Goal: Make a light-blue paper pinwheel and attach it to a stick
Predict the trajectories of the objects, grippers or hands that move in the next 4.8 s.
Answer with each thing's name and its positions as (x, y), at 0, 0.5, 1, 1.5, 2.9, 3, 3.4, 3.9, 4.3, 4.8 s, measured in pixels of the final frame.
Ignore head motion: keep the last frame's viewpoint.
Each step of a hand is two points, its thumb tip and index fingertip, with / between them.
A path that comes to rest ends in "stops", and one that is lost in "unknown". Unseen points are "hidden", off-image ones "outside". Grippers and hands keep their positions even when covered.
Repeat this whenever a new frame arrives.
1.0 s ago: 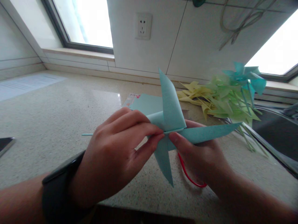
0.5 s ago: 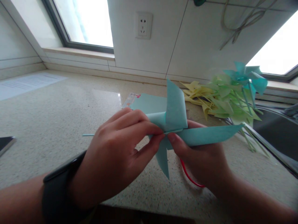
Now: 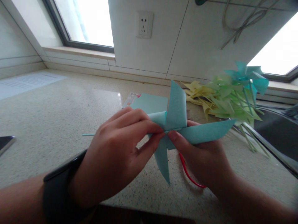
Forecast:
right hand: (167, 133)/(168, 137) (166, 129)/(165, 136) (168, 129)/(163, 134) (174, 132)/(169, 122) (167, 135)/(165, 136) (168, 136)/(166, 137) (169, 134)/(166, 137) (167, 136)/(167, 140) (168, 130)/(166, 133) (172, 129)/(167, 132)

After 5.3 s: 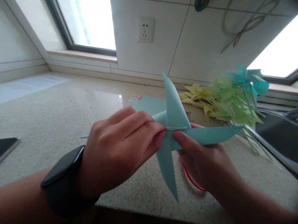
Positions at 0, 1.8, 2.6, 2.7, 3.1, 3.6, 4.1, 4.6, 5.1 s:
light-blue paper pinwheel on a stick: (171, 130) (170, 133) (170, 131) (169, 130) (164, 129) (161, 132) (164, 136) (163, 137) (162, 129)
left hand: (160, 137)/(161, 134) (163, 139)/(161, 139) (162, 135)/(161, 135) (160, 133)/(160, 133) (157, 132)/(155, 130) (154, 134)/(153, 135) (158, 140)/(156, 140) (159, 140)/(158, 140) (157, 130)/(157, 129)
right hand: (172, 130)/(166, 132) (171, 131)/(168, 133) (176, 135)/(167, 127) (185, 130)/(170, 125) (181, 125)/(188, 110) (167, 136)/(166, 134) (168, 139)/(169, 142) (167, 140)/(169, 144) (179, 129)/(176, 125)

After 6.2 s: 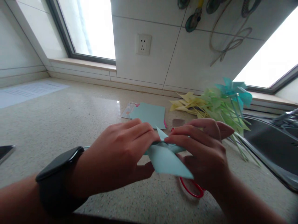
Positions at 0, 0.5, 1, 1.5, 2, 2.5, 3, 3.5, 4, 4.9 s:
light-blue paper pinwheel on a stick: (163, 151) (164, 154) (164, 155) (162, 135) (171, 123) (172, 126) (164, 114) (167, 117) (167, 114) (135, 100)
left hand: (156, 157)/(158, 145) (155, 148)/(153, 151) (156, 150)/(150, 156) (141, 137)/(143, 138) (133, 129)/(147, 129) (143, 139)/(144, 145) (142, 133)/(143, 137) (147, 135)/(146, 141) (151, 141)/(151, 144) (146, 133)/(147, 135)
right hand: (172, 141)/(169, 144) (166, 150)/(164, 148) (164, 151)/(165, 150) (166, 138)/(169, 137) (189, 116)/(193, 105) (188, 112)/(187, 110) (184, 113)/(186, 110) (178, 117)/(176, 122) (177, 117)/(173, 122) (146, 153)/(149, 156)

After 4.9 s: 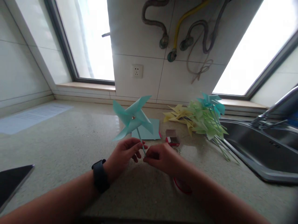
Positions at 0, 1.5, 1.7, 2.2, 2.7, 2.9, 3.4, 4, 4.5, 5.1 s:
light-blue paper pinwheel on a stick: (133, 118) (170, 103) (171, 103) (168, 103) (168, 102) (174, 98) (232, 89) (218, 102) (217, 107) (216, 108)
left hand: (144, 144)/(145, 146) (146, 159)/(150, 161) stops
right hand: (145, 161)/(148, 163) (160, 135)/(160, 134) (160, 136)/(160, 135) (160, 136)/(160, 134) (162, 135)/(162, 133) (166, 133)/(166, 129) (212, 123)/(214, 121) (209, 121)/(211, 120) (208, 125)/(210, 123) (213, 126)/(215, 124)

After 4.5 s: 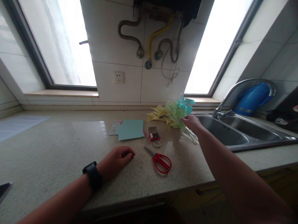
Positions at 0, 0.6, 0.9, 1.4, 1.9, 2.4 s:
bunch of green, blue and yellow pinwheels: (176, 114) (177, 114) (175, 114) (173, 114) (170, 114) (167, 112)
right hand: (181, 119)/(183, 118) (185, 120)/(186, 118) (184, 121)/(185, 119) (179, 124)/(180, 121) (174, 124)/(175, 122) (169, 121)/(171, 119)

